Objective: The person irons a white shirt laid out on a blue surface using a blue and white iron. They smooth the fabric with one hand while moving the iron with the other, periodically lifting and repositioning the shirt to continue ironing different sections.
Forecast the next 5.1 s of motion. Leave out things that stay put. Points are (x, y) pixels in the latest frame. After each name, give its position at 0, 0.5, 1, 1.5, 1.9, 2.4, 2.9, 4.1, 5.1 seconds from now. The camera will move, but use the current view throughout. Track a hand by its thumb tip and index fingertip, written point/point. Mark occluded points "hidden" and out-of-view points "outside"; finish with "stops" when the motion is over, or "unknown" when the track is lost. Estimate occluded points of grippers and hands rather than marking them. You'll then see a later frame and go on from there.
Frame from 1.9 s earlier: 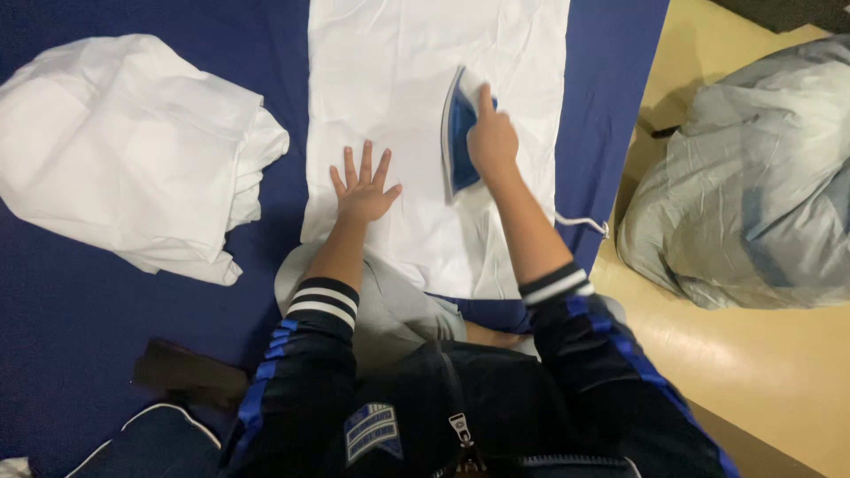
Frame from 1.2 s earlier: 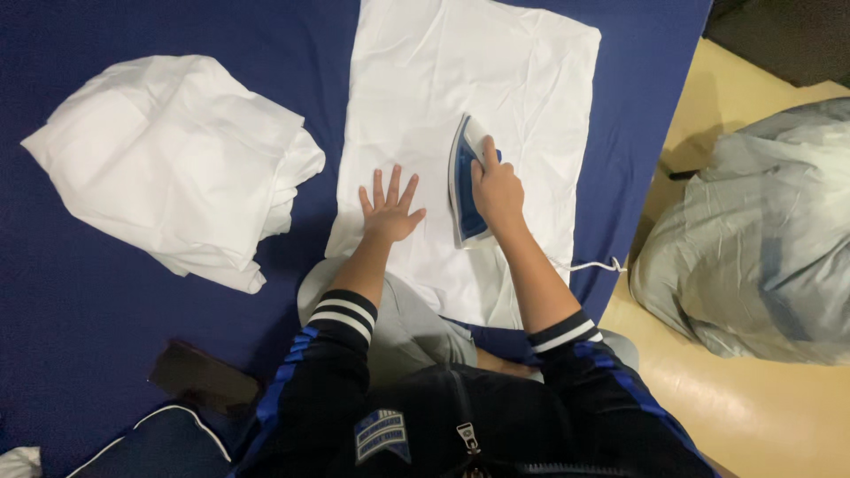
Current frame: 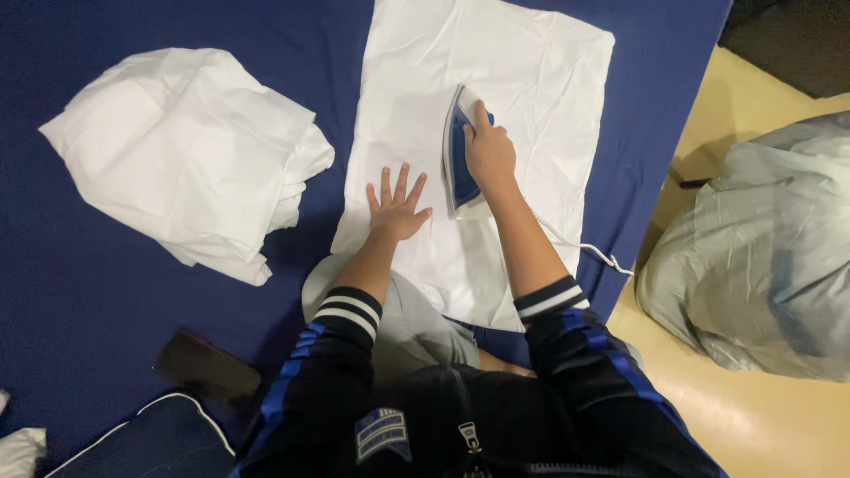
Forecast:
blue and white iron: (469, 153) (466, 160) (463, 176) (459, 155) (448, 139) (435, 179) (412, 186) (485, 254) (539, 206)
left hand: (431, 204)/(423, 173) (431, 204)/(423, 174) (431, 205)/(423, 174) (429, 199)/(419, 168) (418, 179)/(410, 150) (397, 185)/(387, 155) (377, 201)/(372, 166) (430, 224)/(416, 190) (439, 231)/(423, 194)
right hand: (468, 125)/(481, 102) (467, 132)/(479, 110) (462, 162)/(475, 138) (452, 139)/(462, 114) (441, 115)/(449, 91) (428, 161)/(432, 134) (401, 166)/(403, 140) (482, 236)/(491, 209) (540, 189)/(558, 165)

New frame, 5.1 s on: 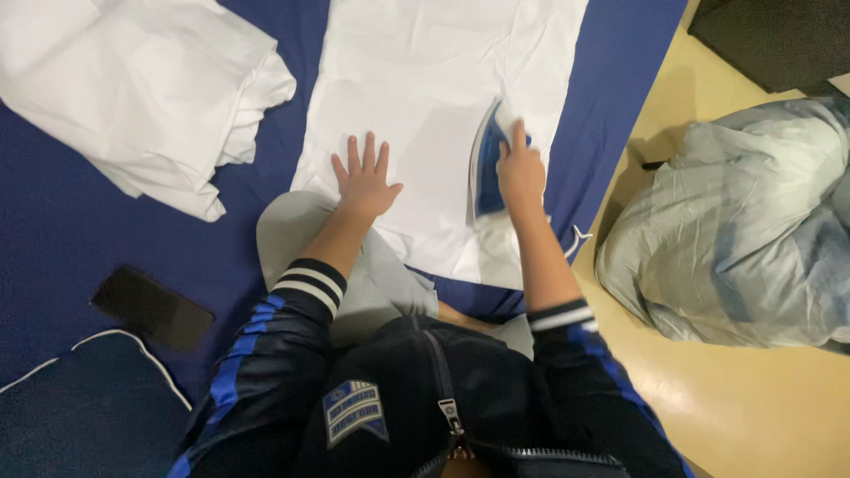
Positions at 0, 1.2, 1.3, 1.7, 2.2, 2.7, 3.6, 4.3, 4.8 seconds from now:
blue and white iron: (501, 163) (541, 155) (535, 177) (546, 145) (539, 156) (537, 162) (503, 180) (483, 180) (466, 190)
right hand: (503, 145)/(521, 122) (548, 134)/(568, 114) (543, 156)/(562, 136) (557, 120)/(574, 102) (550, 131)/(567, 114) (544, 141)/(563, 123) (504, 169)/(521, 147) (485, 158)/(502, 138) (466, 178)/(483, 153)

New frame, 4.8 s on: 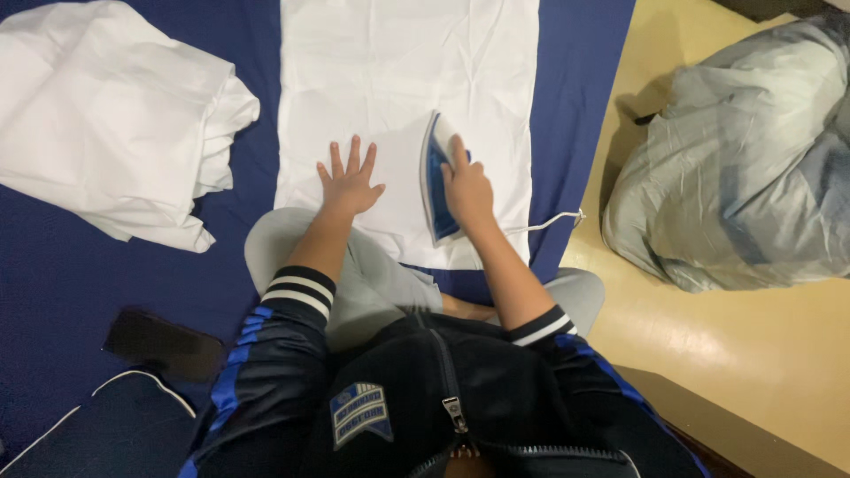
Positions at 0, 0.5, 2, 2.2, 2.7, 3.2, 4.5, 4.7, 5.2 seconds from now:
blue and white iron: (446, 178) (443, 158) (399, 152) (401, 131) (392, 147) (389, 155) (389, 152) (396, 121) (386, 148)
left hand: (384, 186)/(373, 149) (449, 163)/(447, 162) (419, 130)/(397, 144) (421, 109)/(397, 122) (412, 123)/(390, 136) (410, 129)/(388, 140) (412, 131)/(388, 142) (417, 97)/(395, 109) (406, 128)/(383, 139)
right hand: (444, 165)/(457, 138) (445, 142)/(469, 113) (445, 145)/(453, 117) (447, 143)/(455, 116) (451, 144)/(459, 119) stops

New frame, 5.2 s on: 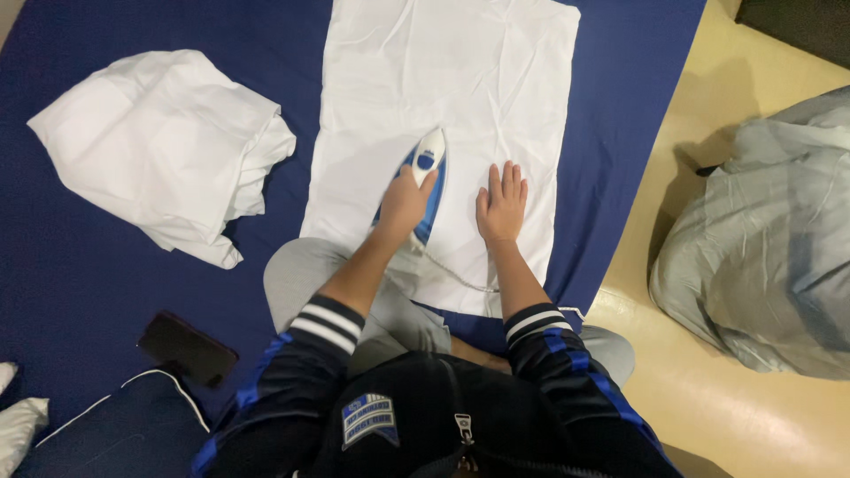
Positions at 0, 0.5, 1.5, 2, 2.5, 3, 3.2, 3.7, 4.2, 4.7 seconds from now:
blue and white iron: (414, 189) (409, 210) (419, 153) (421, 148) (418, 162) (412, 174) (417, 163) (408, 163) (398, 168) (388, 154)
left hand: (435, 171)/(413, 180) (430, 190)/(408, 200) (437, 136)/(417, 147) (441, 132)/(420, 140) (437, 144)/(417, 153) (429, 163)/(408, 170) (436, 151)/(414, 159) (425, 149)/(404, 157) (413, 153)/(393, 163) (403, 138)/(383, 146)

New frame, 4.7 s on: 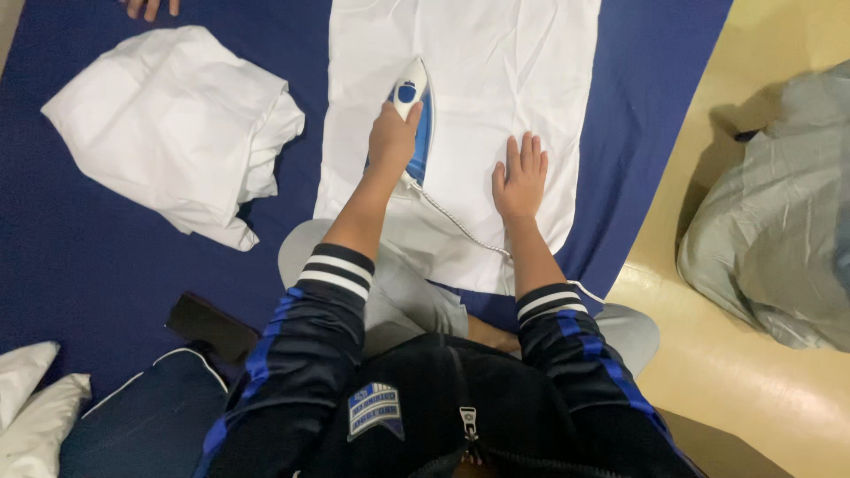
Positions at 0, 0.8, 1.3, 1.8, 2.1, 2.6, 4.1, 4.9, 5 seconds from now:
blue and white iron: (401, 123) (392, 152) (390, 125) (383, 116) (382, 164) (380, 152) (354, 121) (352, 153) (350, 138)
left hand: (417, 106)/(396, 115) (406, 128)/(385, 136) (404, 105)/(382, 113) (396, 97)/(376, 107) (391, 142)/(370, 152) (391, 131)/(369, 144) (360, 101)/(342, 114) (356, 134)/(344, 149) (353, 118)/(340, 134)

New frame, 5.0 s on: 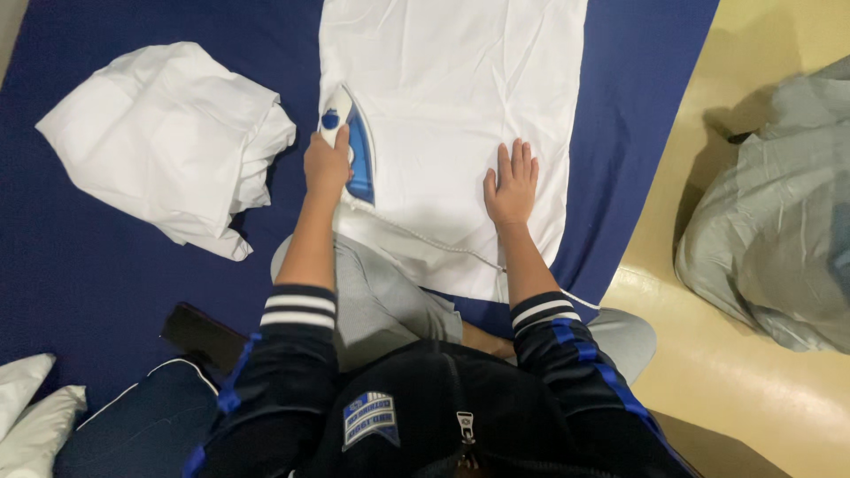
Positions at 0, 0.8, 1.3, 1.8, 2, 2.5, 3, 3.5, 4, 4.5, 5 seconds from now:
blue and white iron: (343, 147) (356, 132) (361, 130) (366, 143) (367, 133) (376, 129) (388, 141) (400, 169) (411, 177) (419, 163) (435, 144)
left hand: (345, 127)/(333, 143) (362, 110)/(348, 124) (367, 105)/(352, 121) (375, 121)/(359, 134) (378, 113)/(363, 128) (387, 107)/(369, 118) (399, 123)/(382, 135) (413, 147)/(394, 157) (422, 154)/(403, 168) (433, 141)/(413, 151) (450, 117)/(432, 130)
right hand: (491, 171)/(502, 145) (489, 169)/(501, 144) (489, 170)/(501, 144) (488, 170)/(500, 145) (489, 169)/(500, 144) (489, 170)/(500, 143) (488, 170)/(499, 144) (488, 171)/(500, 145) (488, 172)/(499, 146) (487, 169)/(498, 143) (504, 209)/(520, 182)

